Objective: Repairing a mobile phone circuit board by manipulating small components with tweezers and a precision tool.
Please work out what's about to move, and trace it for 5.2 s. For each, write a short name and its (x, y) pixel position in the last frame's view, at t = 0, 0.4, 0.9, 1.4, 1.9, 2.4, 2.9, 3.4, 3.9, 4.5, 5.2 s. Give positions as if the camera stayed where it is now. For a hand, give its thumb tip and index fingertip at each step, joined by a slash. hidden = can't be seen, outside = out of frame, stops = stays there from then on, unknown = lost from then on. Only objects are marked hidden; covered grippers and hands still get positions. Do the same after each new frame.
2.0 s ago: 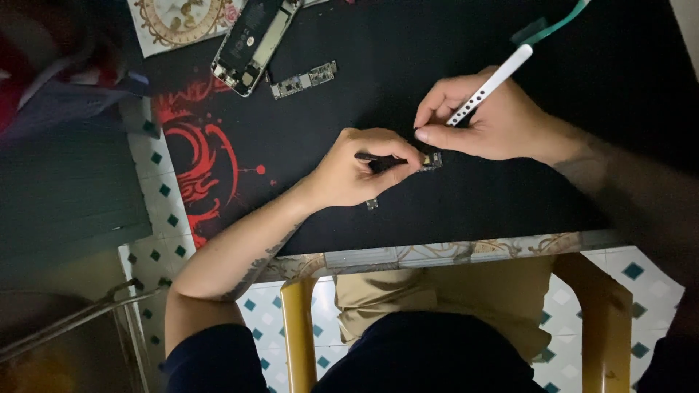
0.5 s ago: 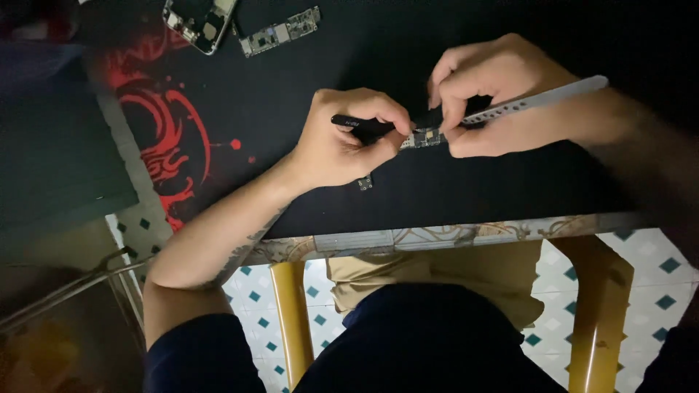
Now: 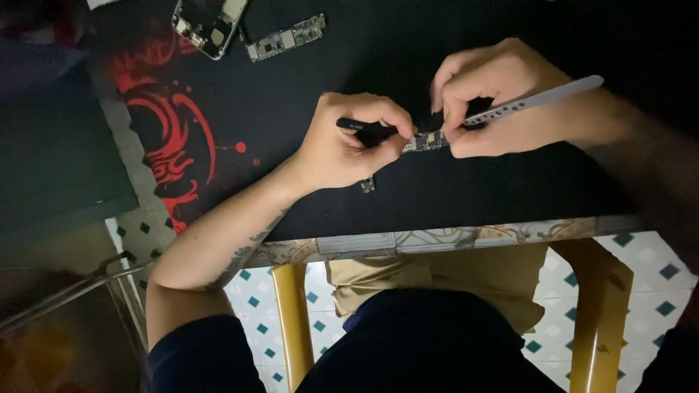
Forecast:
black tweezers: (371, 128) (371, 124) (370, 123) (371, 122) (372, 122) (372, 121) (316, 62) (325, 71) (324, 71) (329, 74) (339, 83)
silver perforated tweezers: (520, 104) (521, 106) (520, 103) (516, 106) (516, 105) (524, 97) (455, 150) (458, 164) (451, 131) (467, 82) (470, 76)
L-shaped phone circuit board with gold chip: (406, 145) (405, 144) (404, 146) (404, 148) (404, 148) (404, 147) (403, 140) (411, 115) (407, 107) (433, 83) (427, 103)
left hand: (408, 132)/(412, 140) (409, 129)/(410, 137) (410, 132)/(410, 136) (407, 131)/(409, 136) (408, 133)/(408, 136) (405, 129)/(408, 137) (342, 49)/(341, 39) (361, 62)/(360, 55) (359, 61)/(358, 53) (362, 64)/(361, 54) (380, 78)/(377, 74)
right hand: (448, 140)/(458, 131) (450, 138)/(461, 135) (447, 138)/(458, 134) (449, 138)/(457, 135) (446, 140)/(457, 136) (445, 131)/(453, 126) (417, 136)/(413, 139) (412, 174)/(411, 162) (433, 99)/(416, 115) (427, 84)/(428, 68) (424, 81)/(426, 59)

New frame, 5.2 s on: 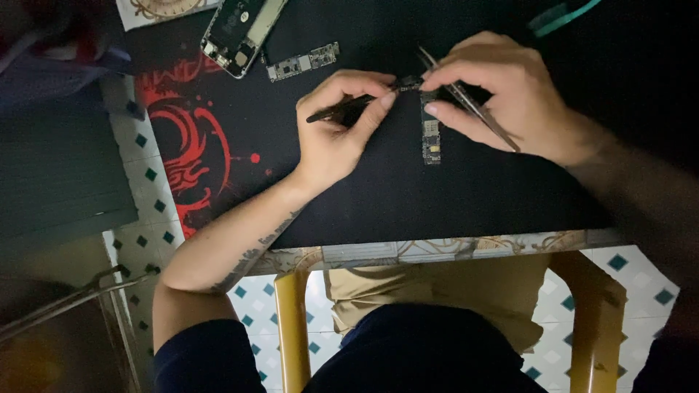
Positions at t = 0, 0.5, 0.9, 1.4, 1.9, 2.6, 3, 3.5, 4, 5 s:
black tweezers: (355, 103) (370, 116) (369, 123) (371, 125) (370, 125) (370, 125) (368, 120) (369, 121) (369, 120) (385, 137)
silver perforated tweezers: (469, 100) (468, 115) (469, 114) (474, 117) (474, 113) (476, 107) (474, 115) (475, 117) (495, 72) (499, 107)
left hand: (391, 99)/(389, 96) (409, 121)/(403, 112) (409, 125)/(401, 116) (412, 123)/(406, 115) (410, 121)/(407, 113) (408, 118)/(404, 114) (407, 114)/(403, 113) (408, 118)/(407, 113) (409, 116)/(404, 111) (417, 135)/(412, 124)
right hand: (428, 104)/(430, 85) (422, 115)/(429, 101) (427, 107)/(431, 99) (429, 107)/(433, 103) (429, 108)/(431, 100) (435, 95)/(431, 78) (433, 103)/(429, 95) (433, 105)/(434, 102) (458, 59)/(447, 38) (446, 103)/(438, 85)

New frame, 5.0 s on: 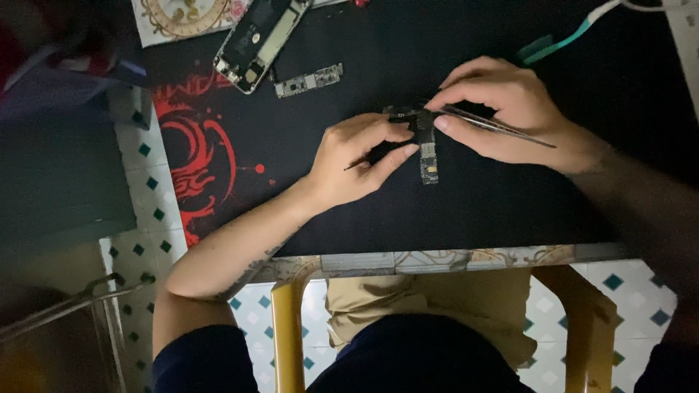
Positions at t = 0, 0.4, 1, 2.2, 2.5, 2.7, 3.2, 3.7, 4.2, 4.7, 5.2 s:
silver perforated tweezers: (488, 124) (485, 133) (484, 134) (500, 136) (500, 135) (500, 135) (504, 133) stops
right hand: (439, 120)/(432, 103) (437, 131)/(431, 115) (438, 132)/(432, 117) (440, 141)/(444, 137) (443, 144)/(446, 138) (444, 142)/(446, 140) (450, 141)/(453, 139) (450, 143)/(456, 139) (448, 139)/(455, 138) (449, 139)/(456, 140) (451, 144)/(458, 143)

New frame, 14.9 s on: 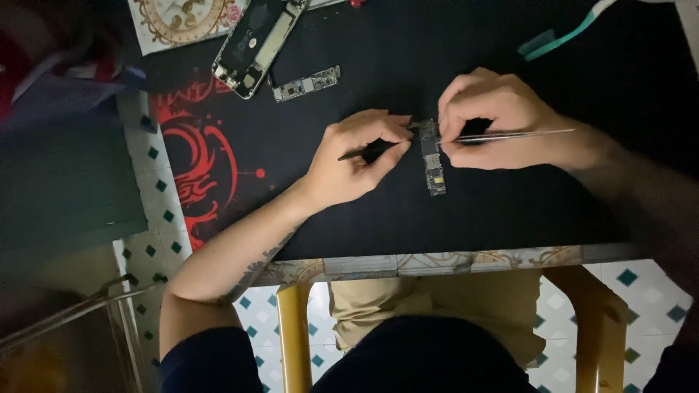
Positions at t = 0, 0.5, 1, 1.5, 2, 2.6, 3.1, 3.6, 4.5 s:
silver perforated tweezers: (503, 136) (516, 130) (510, 134) (511, 131) (512, 134) (507, 138) (513, 119) (513, 120) (502, 130)
right hand: (449, 151)/(454, 144) (455, 143)/(463, 141) (449, 143)/(460, 140) (449, 143)/(455, 138) (453, 143)/(460, 141) (452, 145)/(457, 141) (447, 135)/(451, 128) (445, 133)/(449, 127) (447, 143)/(444, 135)

